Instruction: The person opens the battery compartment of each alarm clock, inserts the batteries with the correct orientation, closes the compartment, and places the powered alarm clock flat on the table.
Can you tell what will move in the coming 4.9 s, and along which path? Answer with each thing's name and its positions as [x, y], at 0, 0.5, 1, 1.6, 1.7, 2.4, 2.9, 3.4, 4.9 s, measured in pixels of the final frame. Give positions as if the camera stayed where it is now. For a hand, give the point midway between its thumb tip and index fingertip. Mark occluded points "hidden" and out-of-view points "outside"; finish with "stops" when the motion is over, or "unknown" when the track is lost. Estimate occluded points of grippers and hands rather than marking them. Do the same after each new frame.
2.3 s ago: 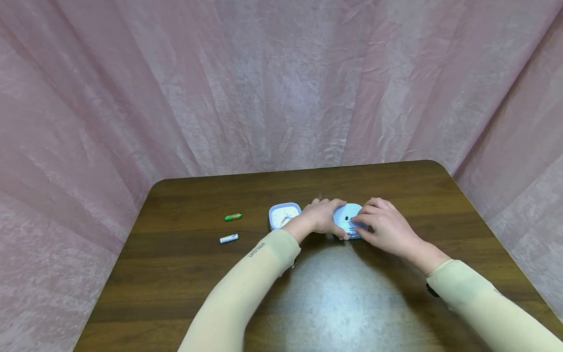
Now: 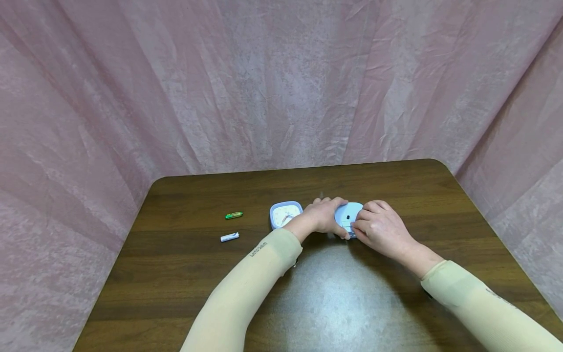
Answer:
light blue battery cover: [350, 228] [349, 225] [349, 222] [349, 222] [349, 222] [355, 218] [379, 212] [391, 214] [389, 217]
right hand: [351, 227] [351, 226] [352, 223] [352, 222] [352, 222] [360, 218] [383, 214] [394, 213] [391, 217]

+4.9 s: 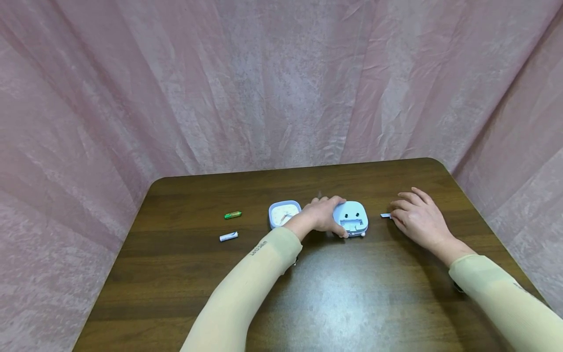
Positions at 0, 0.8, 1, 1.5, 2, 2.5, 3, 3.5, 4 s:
right hand: [389, 215] [387, 214] [377, 211] [357, 217] [353, 216] stops

